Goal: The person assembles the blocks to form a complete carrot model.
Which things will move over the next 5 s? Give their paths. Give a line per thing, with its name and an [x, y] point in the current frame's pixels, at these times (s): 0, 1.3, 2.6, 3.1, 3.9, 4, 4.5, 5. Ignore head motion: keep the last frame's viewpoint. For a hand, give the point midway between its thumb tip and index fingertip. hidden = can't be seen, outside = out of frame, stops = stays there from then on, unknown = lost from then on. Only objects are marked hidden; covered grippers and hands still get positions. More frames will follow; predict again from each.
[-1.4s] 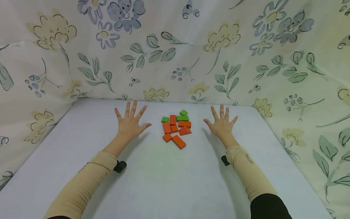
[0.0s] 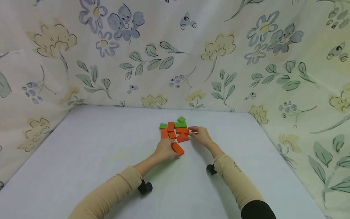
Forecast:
orange rectangular block: [178, 148] [173, 154] [172, 155] [172, 155] [171, 154] stops
orange rectangular block: [183, 131] [195, 140] [190, 144] [186, 149] [179, 154] stops
left hand: [178, 149] [173, 156] [172, 157] [172, 157] [171, 155] stops
right hand: [190, 131] [197, 143] [189, 146] [185, 150] [178, 155] [178, 155] stops

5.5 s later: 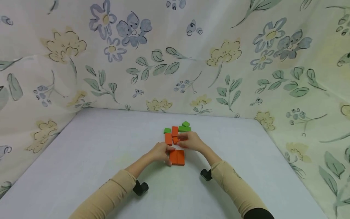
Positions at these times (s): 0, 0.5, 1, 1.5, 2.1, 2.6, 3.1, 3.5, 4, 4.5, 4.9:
orange rectangular block: [168, 139] [168, 139] [168, 139] [170, 138] [182, 141] [190, 151] [188, 158] stops
right hand: [177, 141] [169, 138] [169, 139] [170, 138] [182, 141] [190, 152] [189, 159] [188, 159] [187, 147] [177, 140] [177, 141]

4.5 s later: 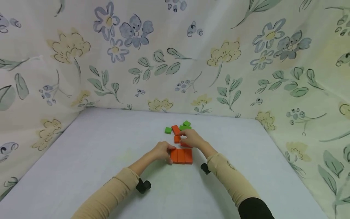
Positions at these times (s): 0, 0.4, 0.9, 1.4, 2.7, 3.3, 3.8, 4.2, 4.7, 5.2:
orange square block: [177, 139] [177, 139] [178, 139] [183, 143] [178, 169] stops
right hand: [178, 139] [178, 140] [178, 140] [184, 145] [179, 171] [179, 168] [178, 168] [178, 143] [167, 144] [163, 143]

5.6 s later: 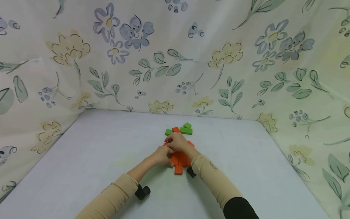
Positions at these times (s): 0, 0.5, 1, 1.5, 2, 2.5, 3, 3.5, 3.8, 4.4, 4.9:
orange square block: [166, 144] [170, 143] [180, 142] [186, 159] [188, 170] stops
right hand: [165, 144] [170, 143] [179, 143] [185, 160] [188, 172] [186, 172] [186, 167] [190, 148] [185, 139] [179, 137] [180, 138]

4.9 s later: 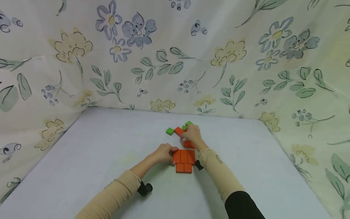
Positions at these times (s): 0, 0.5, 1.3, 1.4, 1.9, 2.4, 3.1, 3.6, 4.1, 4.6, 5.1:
orange rectangular block: [179, 132] [179, 137] [186, 155] [186, 160] [184, 178] stops
right hand: [182, 137] [183, 139] [191, 158] [191, 164] [190, 179] [190, 180] [190, 178] [195, 145] [189, 144] [189, 143] [195, 148]

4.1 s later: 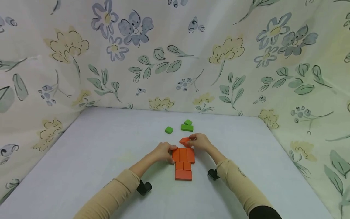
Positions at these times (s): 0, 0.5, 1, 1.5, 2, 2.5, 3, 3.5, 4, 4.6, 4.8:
orange triangular block: [186, 142] [186, 139] [189, 147] [187, 175] [184, 183] stops
right hand: [188, 142] [187, 141] [194, 146] [193, 173] [191, 183] [190, 182] [190, 181] [196, 148] [194, 130] [192, 131] [191, 133]

